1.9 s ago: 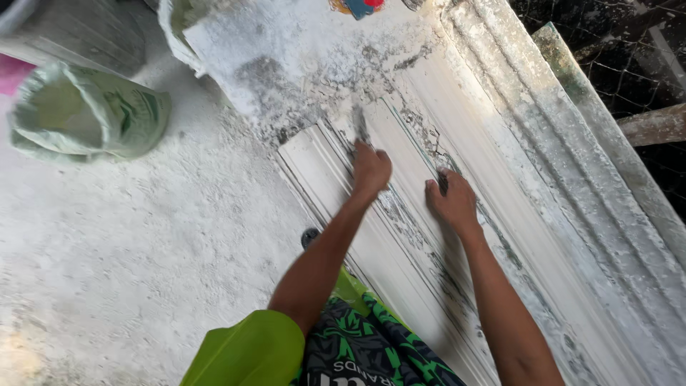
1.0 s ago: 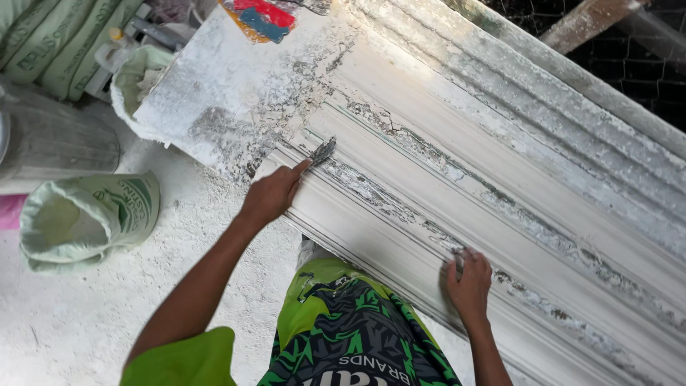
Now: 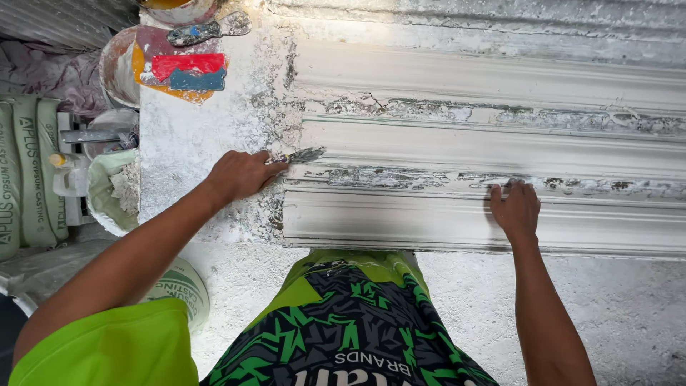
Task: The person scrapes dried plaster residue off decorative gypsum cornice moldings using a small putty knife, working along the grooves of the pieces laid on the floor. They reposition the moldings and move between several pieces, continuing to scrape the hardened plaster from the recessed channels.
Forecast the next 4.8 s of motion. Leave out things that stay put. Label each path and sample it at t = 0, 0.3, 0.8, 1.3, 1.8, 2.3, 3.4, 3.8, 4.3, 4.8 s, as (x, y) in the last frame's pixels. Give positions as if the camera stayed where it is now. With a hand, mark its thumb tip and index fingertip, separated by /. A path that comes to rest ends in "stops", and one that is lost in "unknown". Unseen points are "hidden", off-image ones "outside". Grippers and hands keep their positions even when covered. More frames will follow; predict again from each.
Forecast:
small plaster-crusted putty knife: (297, 157) (319, 159) (324, 161) (338, 163) (364, 165) (416, 167) (441, 161) (464, 166) (468, 167) (475, 169)
small dark metal scraper blade: (507, 189) (505, 188) (503, 187) (507, 184) (506, 187) (507, 184) (592, 186) (595, 187) (600, 188) (602, 191)
left hand: (286, 178)/(293, 169) (302, 177)/(309, 170) (304, 175)/(316, 169) (322, 176)/(333, 170) (349, 178)/(356, 174) (400, 181)/(404, 175) (424, 177)/(429, 169) (447, 176)/(444, 173) (454, 180)/(448, 177) (461, 183)/(468, 176)
right hand: (494, 185)/(511, 184) (493, 184)/(511, 179) (489, 185)/(507, 181) (492, 185)/(502, 183) (492, 186)/(499, 182) (490, 189)/(502, 179) (571, 190)/(591, 184) (580, 188)/(599, 186) (589, 186)/(607, 183) (594, 190)/(614, 181)

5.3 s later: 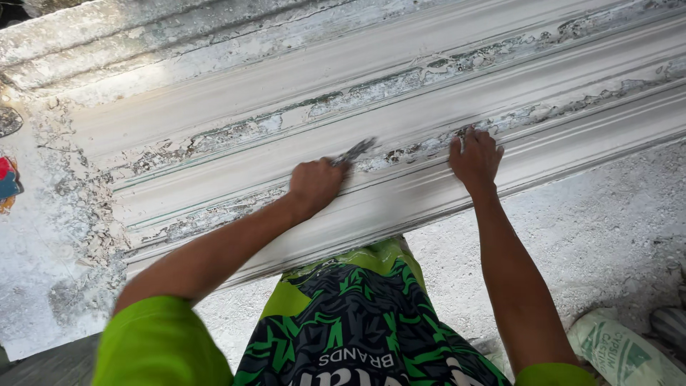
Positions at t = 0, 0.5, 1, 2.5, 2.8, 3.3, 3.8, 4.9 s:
small plaster-crusted putty knife: (352, 153) (399, 139) (395, 140) (469, 113) (463, 119) (487, 106) (467, 111) (470, 115)
small dark metal scraper blade: (463, 135) (466, 133) (460, 136) hidden (562, 111) (593, 96) (624, 82) (653, 73)
left hand: (338, 177)/(345, 167) (387, 160)/(389, 154) (384, 163)/(385, 156) (458, 132)/(459, 127) (452, 139)/(453, 133) (475, 123)/(473, 123) (454, 131)/(462, 110) (456, 133)/(463, 115)
right hand: (452, 134)/(470, 120) (453, 135)/(467, 122) (450, 144)/(462, 126) (539, 115)/(553, 105) (548, 113)/(556, 106) (544, 109)/(556, 102) (615, 85)/(618, 89) (643, 78)/(648, 77)

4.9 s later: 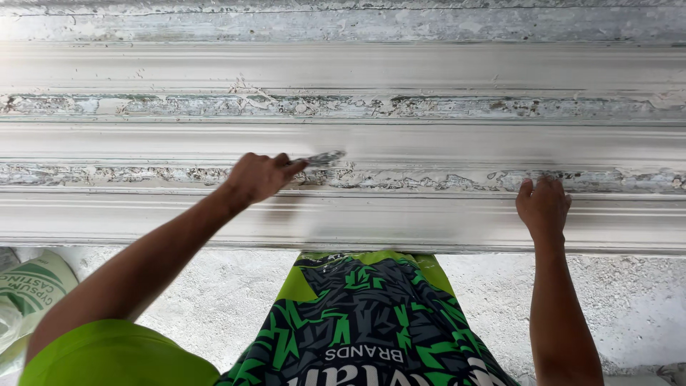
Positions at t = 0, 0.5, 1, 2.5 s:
small plaster-crusted putty knife: (318, 160) (335, 159) (331, 160) (366, 162)
left hand: (296, 173)/(313, 158) (298, 175)/(316, 159) (307, 179)/(322, 161) (337, 182)/(354, 164)

